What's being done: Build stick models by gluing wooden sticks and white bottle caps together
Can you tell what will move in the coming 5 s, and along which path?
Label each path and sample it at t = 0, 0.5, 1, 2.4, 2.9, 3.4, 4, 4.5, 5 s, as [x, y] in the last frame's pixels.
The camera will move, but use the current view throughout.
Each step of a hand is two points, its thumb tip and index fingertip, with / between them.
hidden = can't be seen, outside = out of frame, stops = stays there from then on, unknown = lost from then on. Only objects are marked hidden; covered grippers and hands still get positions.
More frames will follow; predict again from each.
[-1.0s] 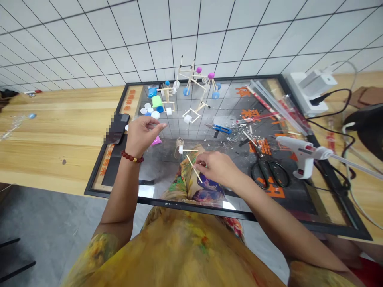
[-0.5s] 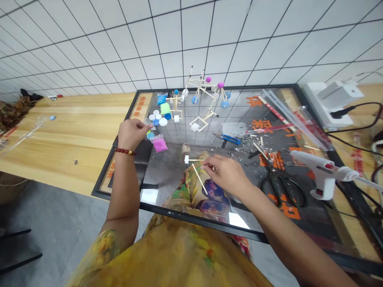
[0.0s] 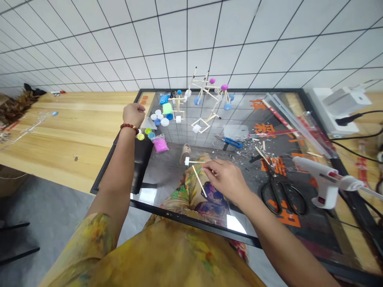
white hot glue gun: [324, 177] [324, 177] [324, 177] [324, 177] [325, 174] [285, 189] [257, 180] stops
white bottle cap: [154, 117] [154, 116] [170, 124] [178, 144] [196, 143] [211, 155] [212, 158] stops
left hand: [143, 115]/[145, 112] [152, 121]/[157, 112] [168, 124]/[170, 116] [178, 147]/[181, 140] [195, 144]/[199, 139] [211, 162]/[212, 148] [212, 167]/[214, 153] [213, 168]/[215, 154] [214, 170]/[213, 150]
right hand: [205, 168]/[204, 169] [208, 165]/[207, 167] [203, 165]/[200, 162] [285, 198]/[285, 199] [309, 176]/[311, 177] [266, 191]/[264, 190] [243, 187]/[242, 184] [242, 186]/[242, 184] [245, 185]/[252, 194]

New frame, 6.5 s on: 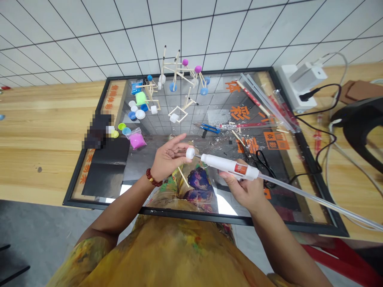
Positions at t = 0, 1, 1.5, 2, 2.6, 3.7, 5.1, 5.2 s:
left hand: [193, 163]/[187, 134] [192, 164]/[186, 135] [191, 163]/[186, 135] [191, 162]/[180, 130] [191, 162]/[177, 128] [192, 162]/[175, 124] [192, 163]/[177, 126] [192, 163]/[177, 127]

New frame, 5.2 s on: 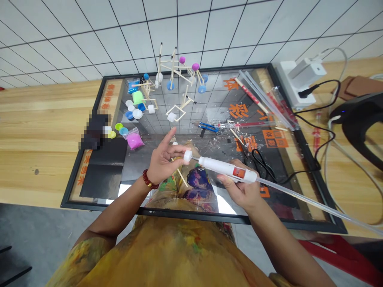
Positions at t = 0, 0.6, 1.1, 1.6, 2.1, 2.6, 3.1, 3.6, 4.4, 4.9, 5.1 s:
white hot glue gun: [230, 170] [230, 171] [229, 170] [228, 171] [232, 165] [224, 160] [239, 155] [222, 168] [216, 170] [233, 174] [249, 163]
white bottle cap: [187, 156] [187, 157] [187, 157] [188, 158] [187, 155] [189, 161] [168, 144] [182, 150] [181, 147] [181, 146] [177, 140]
left hand: [190, 163]/[174, 126] [188, 163]/[176, 129] [189, 164]/[176, 129] [189, 164]/[176, 129] [194, 163]/[166, 122] [201, 167]/[171, 124] [176, 146]/[151, 116] [186, 149]/[170, 122] [189, 155]/[193, 138] [185, 148]/[178, 126] [182, 145]/[150, 111]
right hand: [218, 173]/[226, 180] [218, 174]/[226, 180] [217, 174]/[226, 181] [216, 175]/[225, 180] [225, 169]/[224, 174] [231, 160]/[224, 173] [240, 158]/[235, 163] [212, 171]/[219, 175] [207, 172]/[216, 176] [217, 175]/[221, 175] [235, 168]/[231, 166]

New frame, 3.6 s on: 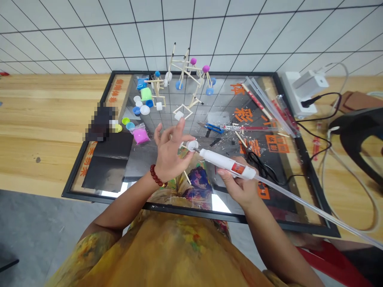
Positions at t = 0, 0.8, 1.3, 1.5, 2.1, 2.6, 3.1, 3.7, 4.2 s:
white hot glue gun: [230, 166] [223, 168] [241, 172] [257, 162] [307, 143] [292, 147] [291, 150] stops
white bottle cap: [192, 146] [191, 144] [191, 142] [188, 136] [158, 129] [160, 133] [162, 138] [158, 138] [165, 142]
wooden stick with white cap attached: [189, 148] [189, 148] [189, 148] [189, 148] [189, 148] [189, 148] [189, 148] [185, 147] [190, 139]
left hand: [194, 147]/[185, 117] [196, 152]/[205, 135] [193, 146]/[192, 122] [192, 142]/[165, 106] [163, 133]/[146, 113] [167, 140]/[138, 112] [171, 146]/[140, 113] [168, 142]/[135, 112] [170, 144]/[148, 115]
right hand: [218, 169]/[224, 174] [213, 170]/[221, 174] [223, 173]/[227, 174] [242, 168]/[237, 165] [286, 146]/[288, 149] [275, 154]/[290, 165] [279, 167]/[297, 176] [196, 156]/[196, 154] [189, 145]/[190, 146]

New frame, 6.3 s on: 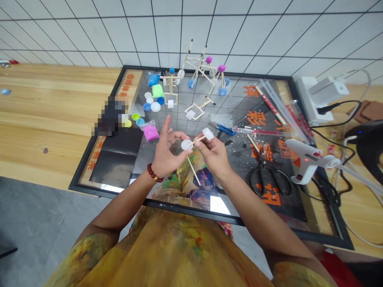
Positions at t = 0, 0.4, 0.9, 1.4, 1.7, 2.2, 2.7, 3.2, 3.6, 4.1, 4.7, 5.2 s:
white bottle cap: [187, 145] [188, 148] [188, 147] [186, 147] [188, 146] [190, 150] stops
wooden stick with white cap attached: [203, 136] [207, 140] [208, 147] [208, 153] [207, 152] [197, 152] hidden hidden hidden hidden hidden hidden
left hand: [195, 149]/[172, 115] [196, 154]/[171, 115] [193, 157]/[169, 113] [193, 160]/[172, 113] [194, 159]/[171, 113] [196, 157]/[182, 117] [195, 156]/[180, 117] [196, 159]/[182, 119] [197, 159]/[179, 117] [196, 157]/[180, 118] stops
right hand: [193, 141]/[194, 142] [195, 146]/[196, 144] [194, 152]/[196, 150] [194, 155]/[196, 153] [195, 155]/[197, 153] [195, 151]/[194, 152] [194, 151]/[194, 154] [195, 152]/[195, 156] [194, 151]/[194, 156] [195, 151]/[194, 155] stops

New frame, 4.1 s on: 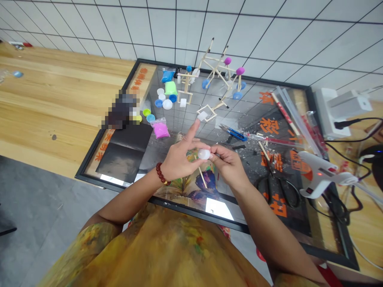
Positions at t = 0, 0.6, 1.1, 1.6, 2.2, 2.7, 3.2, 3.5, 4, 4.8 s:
white bottle cap: [204, 154] [203, 153] [204, 153] [203, 152] [202, 149] [193, 139] [192, 139] [195, 140] [196, 143] [202, 149]
wooden stick with white cap attached: hidden hidden hidden hidden hidden [196, 149] [210, 144] [220, 143] [209, 150] [207, 152]
left hand: [207, 159]/[198, 118] [206, 157]/[197, 117] [206, 158]/[198, 117] [207, 157]/[190, 115] [208, 156]/[190, 115] [198, 145]/[176, 112] [196, 142]/[181, 115] [197, 143]/[187, 118] [198, 150]/[191, 118] [205, 158]/[192, 114]
right hand: [206, 153]/[204, 157] [206, 152]/[204, 155] [207, 151]/[206, 154] [208, 151]/[206, 154] [207, 151]/[206, 149] [201, 150]/[207, 134] [209, 142]/[206, 142] [219, 139]/[215, 141] [211, 153]/[207, 153] [210, 154]/[206, 156]

